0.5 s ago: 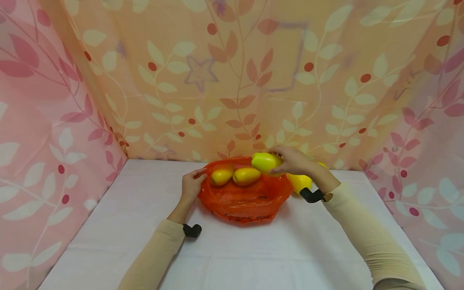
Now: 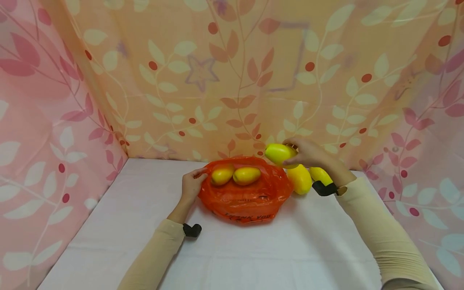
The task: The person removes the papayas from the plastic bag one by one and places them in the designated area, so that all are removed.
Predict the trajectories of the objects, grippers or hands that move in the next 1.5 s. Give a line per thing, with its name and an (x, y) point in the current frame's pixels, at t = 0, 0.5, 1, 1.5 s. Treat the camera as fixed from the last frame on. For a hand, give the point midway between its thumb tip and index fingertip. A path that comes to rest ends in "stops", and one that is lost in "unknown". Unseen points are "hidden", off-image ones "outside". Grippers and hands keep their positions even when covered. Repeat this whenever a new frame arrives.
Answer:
yellow-green papaya: (281, 154) (292, 149) (306, 146) (317, 149)
right hand: (282, 156) (294, 151) (307, 147) (318, 149)

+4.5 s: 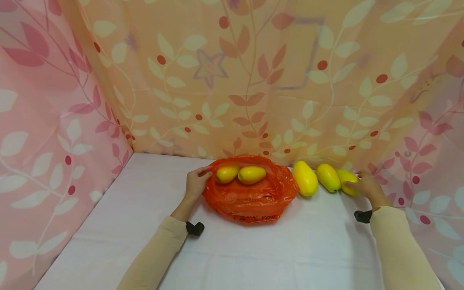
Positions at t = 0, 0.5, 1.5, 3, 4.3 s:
right hand: (352, 179) (352, 172) (326, 149) (271, 152) (246, 171)

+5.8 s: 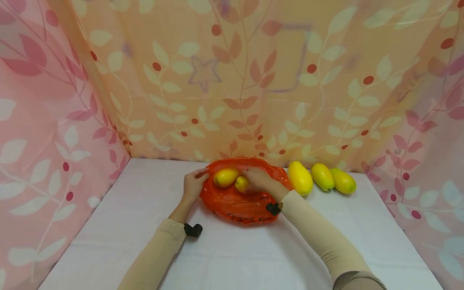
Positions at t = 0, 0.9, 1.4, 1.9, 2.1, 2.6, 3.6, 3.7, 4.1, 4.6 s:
yellow papaya: (244, 184) (244, 184) (244, 185) (245, 182) (247, 179) (258, 168) (283, 156) (286, 157) (295, 160) (309, 164)
right hand: (241, 183) (240, 183) (240, 184) (241, 180) (243, 179) (254, 169) (280, 157) (283, 158) (291, 161) (307, 163)

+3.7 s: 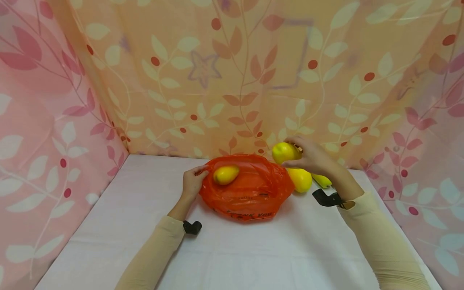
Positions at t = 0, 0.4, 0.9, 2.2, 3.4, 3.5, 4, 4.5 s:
yellow papaya: (286, 154) (295, 157) (309, 162) (330, 185) (331, 194) (332, 194) (333, 197) (337, 197)
right hand: (283, 155) (291, 158) (307, 160) (326, 182) (328, 193) (328, 192) (328, 194) (322, 183)

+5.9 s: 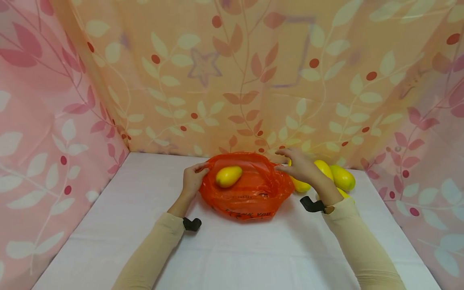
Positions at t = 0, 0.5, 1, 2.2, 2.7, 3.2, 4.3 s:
yellow papaya: (228, 176) (228, 176) (228, 176) (226, 178) (226, 178) (227, 176) (248, 167)
right hand: (275, 162) (256, 163) (239, 170) (223, 176) (223, 178) (222, 177) (245, 167)

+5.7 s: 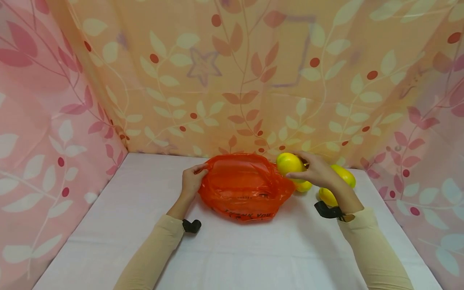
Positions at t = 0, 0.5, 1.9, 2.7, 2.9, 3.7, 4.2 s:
yellow papaya: (291, 166) (293, 167) (308, 187) (313, 196) (313, 198) (314, 200) (314, 202)
right hand: (287, 165) (290, 166) (305, 185) (309, 194) (310, 197) (313, 201) (313, 201)

